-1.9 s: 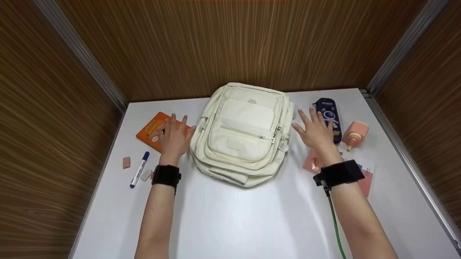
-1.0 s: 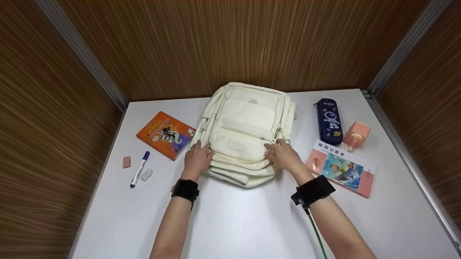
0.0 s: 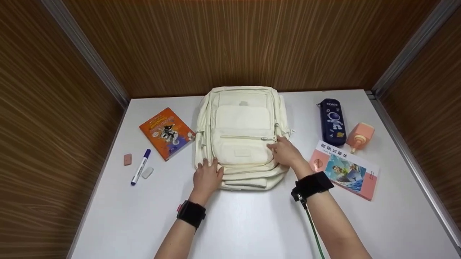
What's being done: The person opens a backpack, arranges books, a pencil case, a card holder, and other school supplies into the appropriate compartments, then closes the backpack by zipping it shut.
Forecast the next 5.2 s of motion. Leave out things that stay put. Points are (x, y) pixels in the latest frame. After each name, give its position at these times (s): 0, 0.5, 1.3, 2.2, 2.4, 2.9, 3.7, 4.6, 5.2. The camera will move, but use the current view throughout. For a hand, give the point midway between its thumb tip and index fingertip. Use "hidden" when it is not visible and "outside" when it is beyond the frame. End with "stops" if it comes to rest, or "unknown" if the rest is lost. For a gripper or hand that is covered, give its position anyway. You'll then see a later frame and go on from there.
left hand: (223, 161) (224, 162) (234, 155) (233, 155) (233, 155) (234, 155) (256, 158) (256, 156) unknown
right hand: (274, 146) (299, 132) (292, 135) (295, 139) (296, 146) (299, 163) (301, 151) (291, 165) (281, 167)

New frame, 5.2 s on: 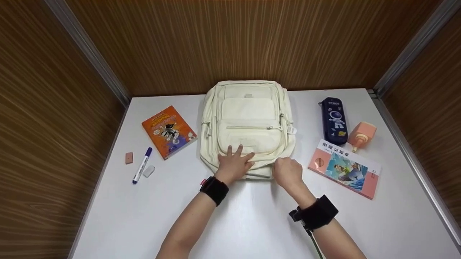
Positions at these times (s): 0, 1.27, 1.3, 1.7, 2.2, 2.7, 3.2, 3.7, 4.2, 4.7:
right hand: (283, 166) (278, 171) (278, 171) (274, 175) (278, 158) (278, 154) (278, 154) (278, 155) (260, 156) (260, 156)

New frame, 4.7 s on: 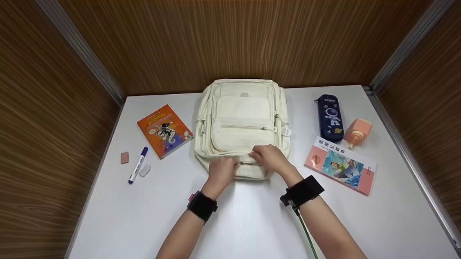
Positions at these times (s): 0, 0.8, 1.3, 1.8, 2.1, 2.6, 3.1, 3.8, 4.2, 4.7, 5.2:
left hand: (241, 164) (225, 164) (222, 168) (226, 165) (225, 163) (220, 162) (209, 161) (196, 156) (195, 149) (195, 140) (197, 136)
right hand: (256, 154) (257, 153) (259, 156) (249, 160) (249, 158) (250, 159) (252, 159) (253, 161) (254, 162) stops

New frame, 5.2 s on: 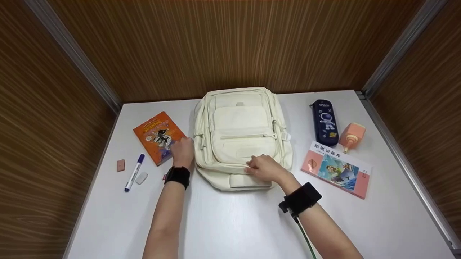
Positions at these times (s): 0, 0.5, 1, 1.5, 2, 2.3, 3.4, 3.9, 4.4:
left hand: (194, 142) (197, 142) (231, 155) (234, 146) (229, 129) (222, 124) (217, 125) (213, 118) (214, 118)
right hand: (252, 170) (250, 166) (253, 162) (255, 144) (260, 120) (274, 117) (275, 118) (307, 136) (312, 157)

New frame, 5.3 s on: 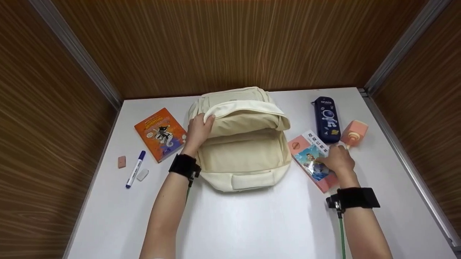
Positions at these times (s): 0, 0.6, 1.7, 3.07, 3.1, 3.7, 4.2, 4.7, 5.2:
pink illustrated notebook: (317, 160) (317, 161) (319, 153) (282, 142) (280, 144) (276, 145) (259, 145) (252, 138) (245, 131)
left hand: (216, 117) (216, 117) (219, 114) (216, 107) (216, 107) (217, 108) stops
right hand: (326, 155) (341, 166) (338, 155) (310, 144) (308, 146) (304, 148) (283, 147) (274, 143) (264, 139)

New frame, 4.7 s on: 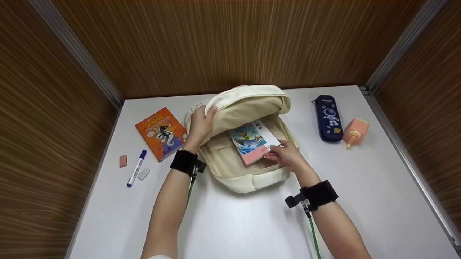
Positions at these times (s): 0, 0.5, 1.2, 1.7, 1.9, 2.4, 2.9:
cream backpack: (243, 138) (243, 138) (242, 139) (244, 140) (246, 143) (248, 150) (248, 148)
pink illustrated notebook: (252, 140) (245, 133) (248, 141) stops
left hand: (219, 108) (219, 109) (222, 113) (224, 118) (223, 118) (220, 111) (221, 112)
right hand: (274, 142) (264, 139) (284, 99) (284, 108) (284, 111) (282, 111) (277, 110)

